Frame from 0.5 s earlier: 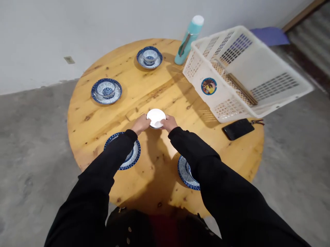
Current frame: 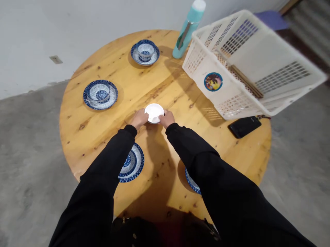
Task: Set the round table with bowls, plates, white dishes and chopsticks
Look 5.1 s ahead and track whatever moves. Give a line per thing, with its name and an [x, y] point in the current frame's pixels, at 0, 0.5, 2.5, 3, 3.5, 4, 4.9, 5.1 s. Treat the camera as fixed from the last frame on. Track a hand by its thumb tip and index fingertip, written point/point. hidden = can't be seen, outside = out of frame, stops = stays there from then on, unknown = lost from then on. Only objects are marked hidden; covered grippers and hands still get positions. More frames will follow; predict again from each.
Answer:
small white dish: [154, 113] [154, 111] [249, 149] [232, 153] stops
left hand: [148, 116]/[149, 115] [147, 109]/[148, 114] [242, 148]/[238, 149] [242, 175]/[235, 169] [240, 201]/[235, 195] [240, 208]/[233, 200] [228, 209]/[220, 201] [226, 209]/[219, 201]

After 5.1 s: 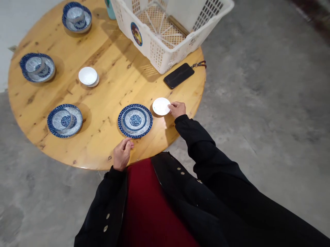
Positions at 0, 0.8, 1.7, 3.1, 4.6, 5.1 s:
left hand: [130, 142]/[132, 140] [129, 143]/[131, 141] [129, 144]/[131, 142] [118, 154]/[123, 152] [29, 145]/[42, 142] [44, 136]/[53, 135]
right hand: [169, 106]/[168, 107] [170, 108]/[169, 109] [170, 107]/[169, 108] [168, 120]/[166, 119] [92, 105]/[92, 106] unknown

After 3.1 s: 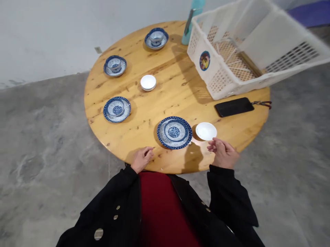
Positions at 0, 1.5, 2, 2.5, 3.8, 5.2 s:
small white dish: [148, 82] [148, 82] [151, 80] [154, 79] [139, 122] [142, 122]
left hand: [151, 151]/[154, 151] [93, 113]/[99, 114] [103, 110]/[107, 113] [105, 111]/[109, 113] [112, 130]/[116, 132] [110, 129]/[114, 132]
right hand: [216, 140]/[213, 139] [144, 100]/[143, 101] unknown

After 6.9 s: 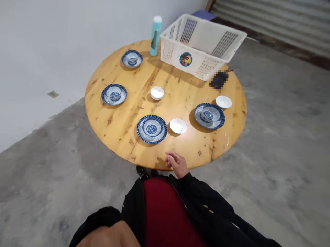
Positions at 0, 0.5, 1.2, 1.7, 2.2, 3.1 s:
right hand: [167, 155]/[166, 154] [178, 163]/[175, 161] [132, 163]/[132, 162] [98, 156]/[100, 156] [108, 119]/[111, 122] [116, 101]/[116, 104]

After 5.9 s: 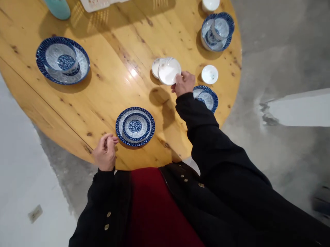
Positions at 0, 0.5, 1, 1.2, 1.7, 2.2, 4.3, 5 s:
small white dish: [169, 71] [169, 126] [168, 126] [167, 125] [167, 123] [167, 124] hidden [165, 128]
small white dish: [156, 68] [156, 68] [156, 68] [156, 68] [156, 68] [156, 68] [159, 123] [144, 154]
left hand: [113, 137]/[115, 135] [167, 140]/[163, 129] [168, 138]/[166, 130] [168, 138]/[167, 131] [169, 137]/[166, 129] [169, 137]/[166, 129] [142, 152]/[143, 143] [137, 181]/[138, 180]

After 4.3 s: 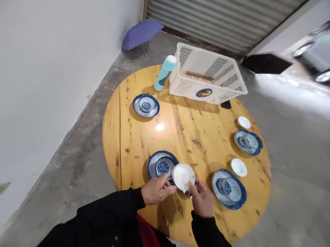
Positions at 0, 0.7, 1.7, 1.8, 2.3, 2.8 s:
small white dish: [184, 177] [158, 210] [147, 136] [150, 133] [152, 131] [152, 130]
left hand: [175, 189]/[174, 182] [152, 217]/[149, 218] [141, 131]/[140, 133] [144, 128]/[142, 130] [146, 125]/[145, 128] [146, 125]/[144, 126]
right hand: [188, 181]/[188, 181] [168, 225]/[165, 219] [147, 139]/[149, 140] [149, 136]/[150, 136] [151, 134]/[152, 134] [150, 132]/[151, 133]

